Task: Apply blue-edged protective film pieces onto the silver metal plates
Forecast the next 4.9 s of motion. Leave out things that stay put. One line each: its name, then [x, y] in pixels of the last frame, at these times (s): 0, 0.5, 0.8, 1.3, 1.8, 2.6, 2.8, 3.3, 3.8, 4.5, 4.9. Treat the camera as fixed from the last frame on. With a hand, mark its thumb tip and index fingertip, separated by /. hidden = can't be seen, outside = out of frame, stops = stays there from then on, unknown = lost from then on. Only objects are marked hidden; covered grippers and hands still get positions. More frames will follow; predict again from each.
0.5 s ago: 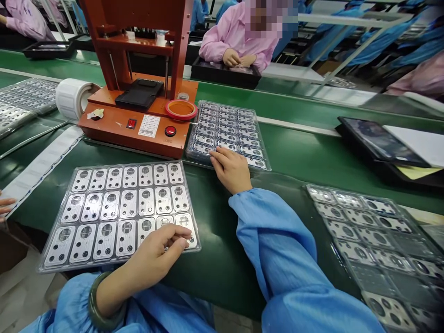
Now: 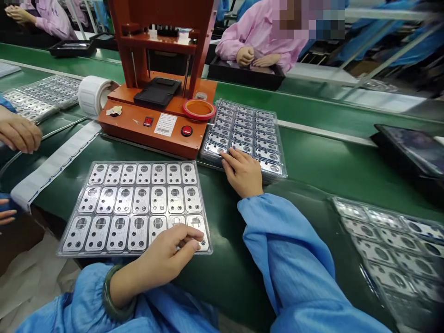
white backing paper strip: [55, 162] [55, 162] [55, 162] [48, 163] [33, 155] [40, 136] [39, 139] outside outside hidden hidden
roll strip of blue-edged film pieces: [96, 96] [96, 96] [96, 96] [96, 96] [96, 96] [97, 102] [94, 101] [90, 103] [80, 100] [58, 152] [59, 153]
left hand: [197, 240]/[203, 237] [160, 224]/[172, 226] [109, 205]/[122, 205] [85, 143]/[79, 133] [102, 128]/[97, 123] [110, 127]/[106, 125] [99, 121]/[100, 125] outside [32, 240]/[38, 237] [23, 186]/[21, 190] [15, 187]/[12, 184]
right hand: [225, 160]/[220, 153] [218, 166]/[218, 155] [188, 192]/[185, 185] [177, 198]/[173, 191] [166, 183]/[161, 179] [86, 98]/[86, 88] [81, 96]/[94, 93] [77, 101]/[88, 90] [101, 124]/[96, 111] [164, 184]/[143, 169] [167, 195]/[161, 187]

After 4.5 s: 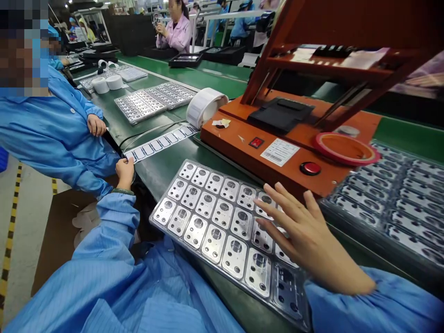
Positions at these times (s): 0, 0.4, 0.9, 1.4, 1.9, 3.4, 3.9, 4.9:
clear tray of bare silver plates: [229, 227] [229, 227] [229, 227] [220, 226] [227, 250] stops
blue-edged protective film piece: hidden [134, 154] [154, 163] [161, 178] [189, 194] [198, 182] [195, 183] [216, 167]
left hand: [131, 158]/[128, 160] [130, 158]/[128, 155] [151, 165]/[149, 163] [161, 178]/[162, 180] [185, 198]/[182, 194] [172, 179]/[169, 171] [185, 186]/[187, 188] [184, 188]/[184, 191]
right hand: [262, 219]/[254, 196] [256, 231]/[249, 217] [258, 232]/[250, 215] [271, 237]/[268, 216] [339, 243]/[321, 227] [201, 189]/[203, 195] [198, 191]/[199, 197] [204, 190]/[206, 178]

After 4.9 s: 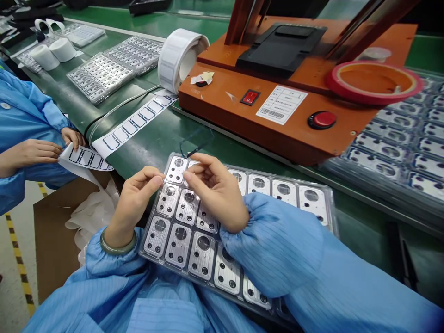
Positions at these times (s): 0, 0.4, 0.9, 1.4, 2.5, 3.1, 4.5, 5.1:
blue-edged protective film piece: [196, 142] [189, 145] [189, 149] [179, 154] [174, 166] stops
left hand: [160, 178]/[162, 180] [170, 185]/[172, 187] [169, 184]/[171, 182] [152, 167]/[162, 164] [166, 169]/[164, 175] [172, 170]/[170, 174] stops
right hand: [185, 175]/[186, 159] [181, 186]/[181, 163] [188, 181]/[185, 164] [183, 177]/[183, 169] [179, 174]/[180, 181] [180, 174]/[181, 183] [181, 174]/[181, 182] [180, 173]/[178, 180]

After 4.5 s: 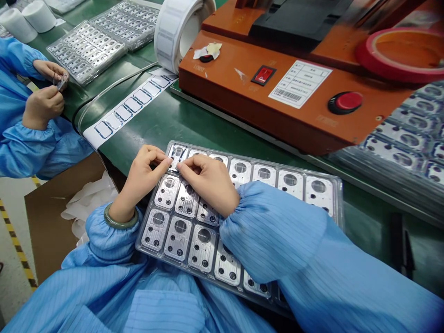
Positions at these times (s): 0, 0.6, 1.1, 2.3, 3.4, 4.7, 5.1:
blue-edged protective film piece: [177, 156] [176, 155] [177, 156] [174, 155] [195, 153] [183, 164] [180, 171]
silver metal plate with holes: [177, 156] [177, 156] [177, 156] [175, 155] [196, 151] [184, 163] [180, 171]
left hand: [170, 160]/[169, 163] [169, 161]/[169, 161] [169, 163]/[169, 162] [164, 163]/[164, 159] [175, 172]/[182, 158] [172, 173]/[175, 165] [169, 174]/[169, 159]
right hand: [181, 165]/[180, 173] [180, 163]/[178, 171] [181, 165]/[178, 172] [183, 164]/[180, 168] [203, 172]/[206, 176] [198, 186]/[196, 192] [194, 191]/[191, 195]

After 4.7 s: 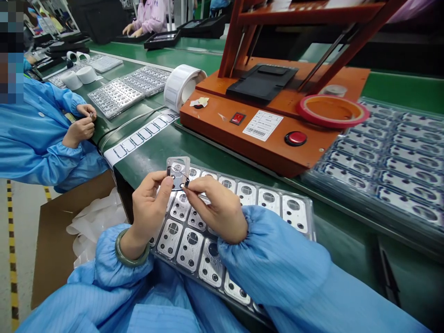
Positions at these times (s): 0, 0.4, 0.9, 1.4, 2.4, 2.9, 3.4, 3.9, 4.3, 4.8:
blue-edged protective film piece: [178, 174] [175, 179] [172, 182] [173, 187] [174, 191] [176, 194] [175, 190] [176, 193] [181, 199] [183, 210]
silver metal plate with holes: [178, 173] [175, 178] [173, 182] [173, 187] [173, 191] [175, 193] [174, 190] [176, 193] [181, 199] [183, 210]
left hand: [170, 180]/[173, 175] [167, 180]/[168, 170] [166, 179]/[165, 163] [165, 184]/[168, 173] [165, 176]/[169, 176] [167, 176]/[170, 178] [164, 176]/[169, 176] [166, 179]/[171, 177] [174, 184]/[177, 181] [182, 193]/[183, 196]
right hand: [187, 190]/[185, 193] [184, 194]/[182, 196] [183, 197]/[180, 198] [181, 201]/[178, 202] [179, 208]/[182, 204] [182, 210]/[187, 199] [178, 204]/[185, 214] [179, 198]/[185, 210] [186, 191]/[191, 202] [187, 197]/[195, 211]

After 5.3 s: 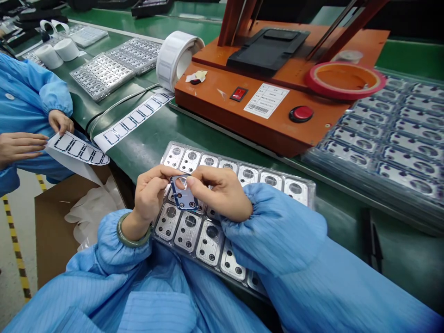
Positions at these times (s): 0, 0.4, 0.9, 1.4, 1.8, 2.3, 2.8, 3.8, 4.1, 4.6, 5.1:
roll strip of blue-edged film pieces: [132, 121] [132, 121] [132, 121] [132, 121] [132, 121] [132, 121] [138, 117] [139, 113] [138, 116] [131, 119] [131, 119]
blue-edged protective film piece: [184, 192] [186, 191] [169, 173] [167, 157] [175, 155] [174, 155] [174, 155] [174, 155] [174, 155] [174, 155] hidden
silver metal plate with holes: [184, 192] [186, 191] [169, 173] [166, 157] [175, 155] stops
blue-edged protective film piece: hidden hidden hidden hidden hidden hidden hidden [113, 131] [111, 133] [152, 140] [179, 156]
left hand: [167, 178]/[180, 175] [173, 169]/[176, 180] [153, 158]/[158, 168] [164, 142]/[162, 148] [171, 148]/[168, 143] [152, 151]/[150, 141] [117, 137]/[109, 140] [110, 136]/[107, 134] [119, 138]/[116, 140] [152, 148]/[147, 144] [171, 164]/[166, 146]
right hand: [188, 179]/[194, 193] [186, 174]/[197, 190] [182, 188]/[184, 191] [191, 169]/[184, 168] [191, 169]/[183, 169] [189, 171]/[181, 171] [187, 172]/[181, 172] [187, 173]/[180, 172] [188, 173]/[180, 172] [189, 166]/[184, 161] [188, 164]/[187, 162]

